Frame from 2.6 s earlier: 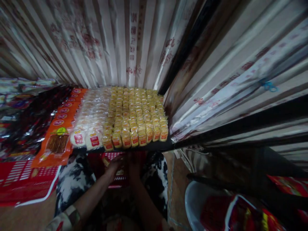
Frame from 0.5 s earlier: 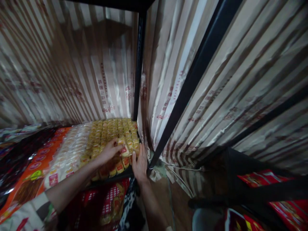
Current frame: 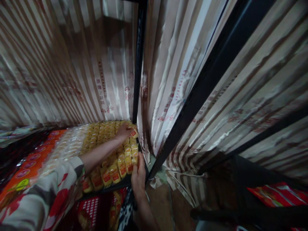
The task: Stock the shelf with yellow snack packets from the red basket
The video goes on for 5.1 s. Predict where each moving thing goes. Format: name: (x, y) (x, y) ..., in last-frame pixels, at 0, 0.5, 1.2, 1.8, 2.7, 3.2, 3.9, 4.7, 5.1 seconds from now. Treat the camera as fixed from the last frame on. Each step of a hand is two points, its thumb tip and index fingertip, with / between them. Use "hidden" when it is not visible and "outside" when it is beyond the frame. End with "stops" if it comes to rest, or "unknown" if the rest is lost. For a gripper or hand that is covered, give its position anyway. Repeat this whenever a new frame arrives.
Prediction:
yellow snack packet: (132, 132) (135, 124) (136, 128) hidden hidden (134, 133) (134, 133) (137, 130) (136, 129)
left hand: (133, 130)/(132, 127) (136, 126)/(135, 122) (136, 129)/(136, 127) (137, 128)/(138, 128) (138, 132)/(139, 133) (136, 162)/(134, 160) (133, 159)/(136, 154) (137, 128)/(138, 127) (136, 130)/(139, 127)

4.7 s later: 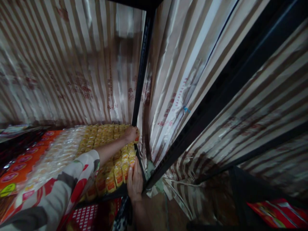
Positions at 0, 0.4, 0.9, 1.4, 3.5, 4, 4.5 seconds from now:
right hand: (132, 169)/(136, 158) (131, 169)/(136, 158) (131, 170)/(136, 159) (131, 170)/(136, 159) (79, 218)/(83, 210) unknown

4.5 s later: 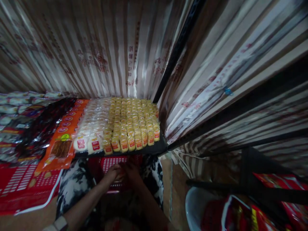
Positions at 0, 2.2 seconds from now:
right hand: (123, 163)/(121, 165) (155, 134)/(161, 128)

